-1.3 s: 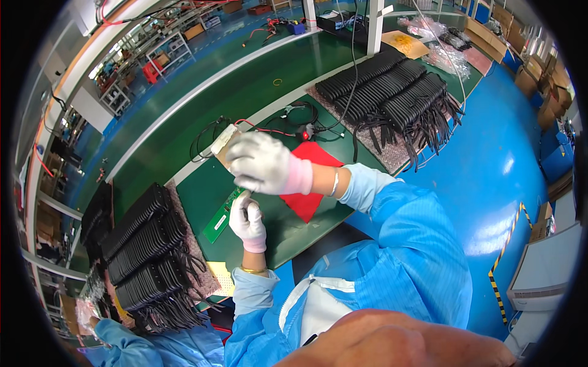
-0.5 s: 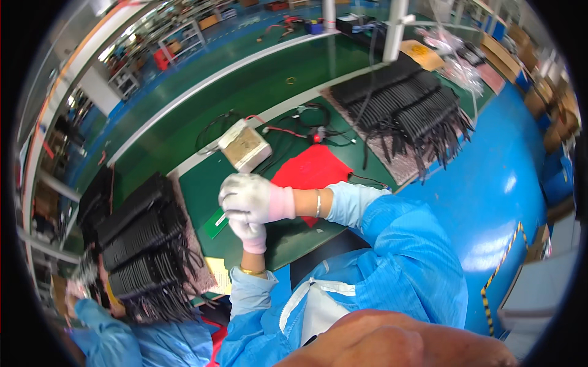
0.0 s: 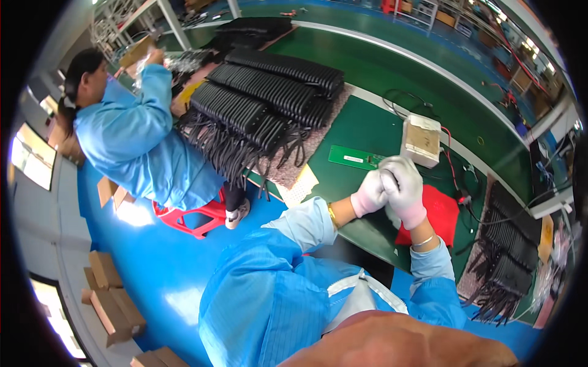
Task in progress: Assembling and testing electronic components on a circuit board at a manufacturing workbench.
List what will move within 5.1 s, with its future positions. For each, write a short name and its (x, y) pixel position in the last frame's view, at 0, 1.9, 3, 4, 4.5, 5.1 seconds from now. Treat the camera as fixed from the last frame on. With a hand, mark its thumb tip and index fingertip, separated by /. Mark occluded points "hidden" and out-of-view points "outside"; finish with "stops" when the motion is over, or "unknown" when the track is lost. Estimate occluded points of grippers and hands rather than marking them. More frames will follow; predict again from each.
left hand: (396, 187)/(398, 184) (391, 188)/(399, 180) (394, 188)/(399, 184) (394, 188)/(400, 182) (353, 143)/(352, 130) (276, 138)/(272, 127)
right hand: (383, 178)/(382, 173) (383, 176)/(383, 174) (384, 177)/(383, 174) (384, 176)/(383, 173) (398, 167)/(400, 159) (403, 166)/(405, 155)

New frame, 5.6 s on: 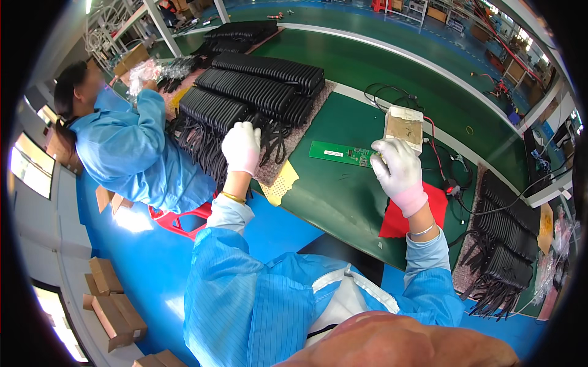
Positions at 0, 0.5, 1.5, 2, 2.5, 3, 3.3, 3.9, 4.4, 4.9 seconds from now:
black remote control: hidden (365, 125) (372, 132) (370, 135) (368, 137) (366, 132) (362, 129) (374, 132) (384, 138) (384, 145)
left hand: (258, 135)/(249, 131) (368, 139)/(366, 133) (371, 143)/(372, 140) (369, 142)/(374, 142) (366, 143)/(373, 142) (364, 138)/(367, 139) (361, 137)/(364, 136) (373, 146)/(376, 139) (378, 154)/(383, 142) (373, 167)/(382, 149)
right hand: (377, 158)/(378, 147) (375, 156)/(379, 140) (383, 151)/(388, 149) (385, 151)/(381, 161) (387, 151)/(381, 159) (378, 154)/(377, 160) (426, 205)/(429, 198) (453, 282)/(453, 275) (400, 145)/(402, 131) (384, 132)/(377, 133)

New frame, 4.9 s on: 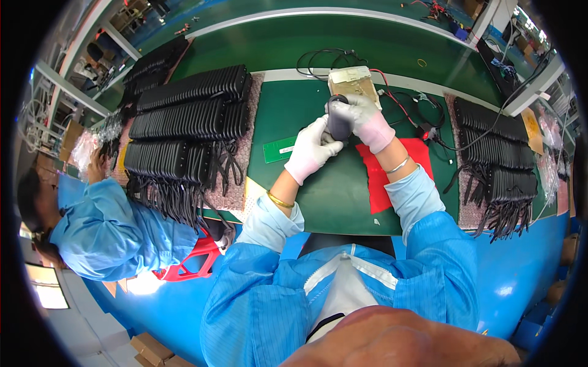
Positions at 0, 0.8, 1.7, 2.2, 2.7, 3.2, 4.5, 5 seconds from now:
black remote control: (339, 118) (343, 121) (333, 110) (355, 127) (329, 115) (338, 122) stops
left hand: (337, 146)/(339, 123) (344, 139)/(342, 131) (338, 128)/(336, 118) (351, 143)/(350, 135) (335, 134)/(334, 129) (339, 137)/(336, 133) stops
right hand: (334, 106)/(327, 109) (340, 108)/(333, 110) (437, 216)/(452, 193) (388, 138)/(384, 113) (335, 104)/(323, 103) (338, 107)/(327, 105) stops

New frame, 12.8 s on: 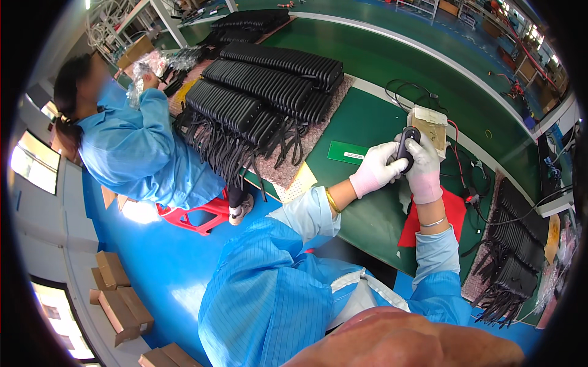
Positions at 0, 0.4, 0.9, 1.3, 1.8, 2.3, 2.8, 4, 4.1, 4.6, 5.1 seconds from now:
black remote control: (406, 150) (406, 149) (413, 152) (413, 155) (408, 152) (407, 155) (410, 156) (411, 157) (412, 155) (411, 161) (411, 160)
right hand: (410, 145)/(402, 134) (411, 144)/(403, 134) (425, 138)/(413, 134) (425, 140)/(415, 136) (412, 149)/(405, 140) (412, 154)/(404, 145) (468, 203)/(465, 184) (415, 146)/(410, 133) (416, 144)/(409, 132) (418, 149)/(410, 137) (418, 149)/(410, 136)

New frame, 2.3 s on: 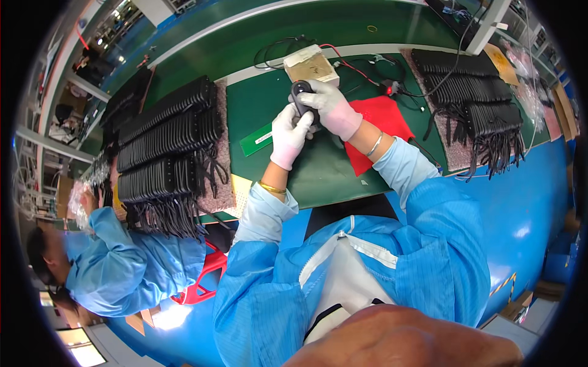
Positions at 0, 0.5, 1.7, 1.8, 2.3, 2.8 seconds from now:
right hand: (306, 99)/(296, 97) (396, 97)/(381, 84) (304, 92)/(294, 85) (303, 89)/(293, 84) (310, 91)/(297, 87) (309, 91)/(296, 86)

